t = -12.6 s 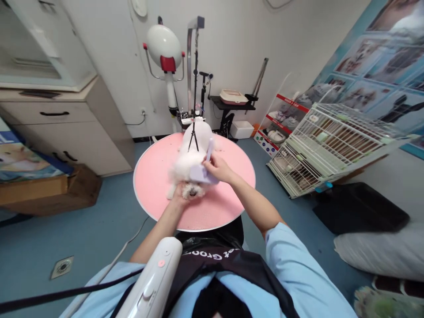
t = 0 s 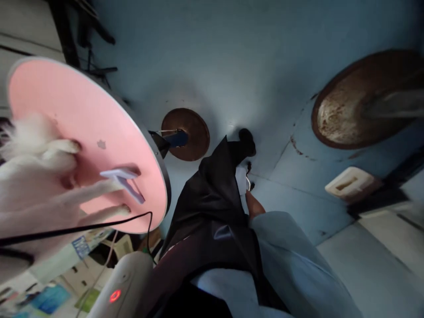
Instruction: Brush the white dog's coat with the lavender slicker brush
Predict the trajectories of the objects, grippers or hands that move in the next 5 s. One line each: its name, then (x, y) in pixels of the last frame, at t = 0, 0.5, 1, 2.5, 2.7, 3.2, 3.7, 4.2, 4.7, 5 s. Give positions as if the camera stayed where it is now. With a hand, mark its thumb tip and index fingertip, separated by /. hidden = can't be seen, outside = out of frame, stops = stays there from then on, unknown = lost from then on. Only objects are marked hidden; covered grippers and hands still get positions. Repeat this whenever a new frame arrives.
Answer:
lavender slicker brush: (124, 180) (124, 180) hidden outside outside outside (37, 297) (61, 290) outside outside

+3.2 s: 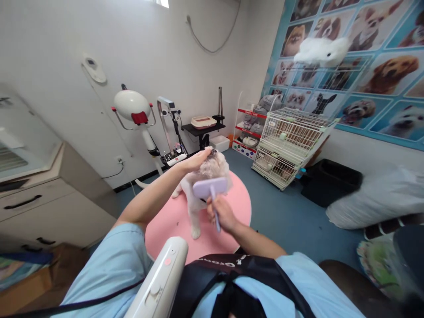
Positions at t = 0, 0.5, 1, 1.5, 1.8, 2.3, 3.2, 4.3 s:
lavender slicker brush: (212, 192) (206, 220) (223, 224) (211, 192) (211, 198) (245, 171) (209, 220) (200, 224)
small white dog: (201, 178) (207, 187) (213, 197) (206, 189) (207, 188) (214, 190) (210, 184) (206, 182)
right hand: (212, 199)/(208, 204) (212, 221)/(209, 224) (232, 249)/(229, 239) (234, 202)/(233, 202) (233, 196)/(233, 194) (248, 181)/(248, 179) (232, 223)/(227, 217) (203, 216)/(206, 216)

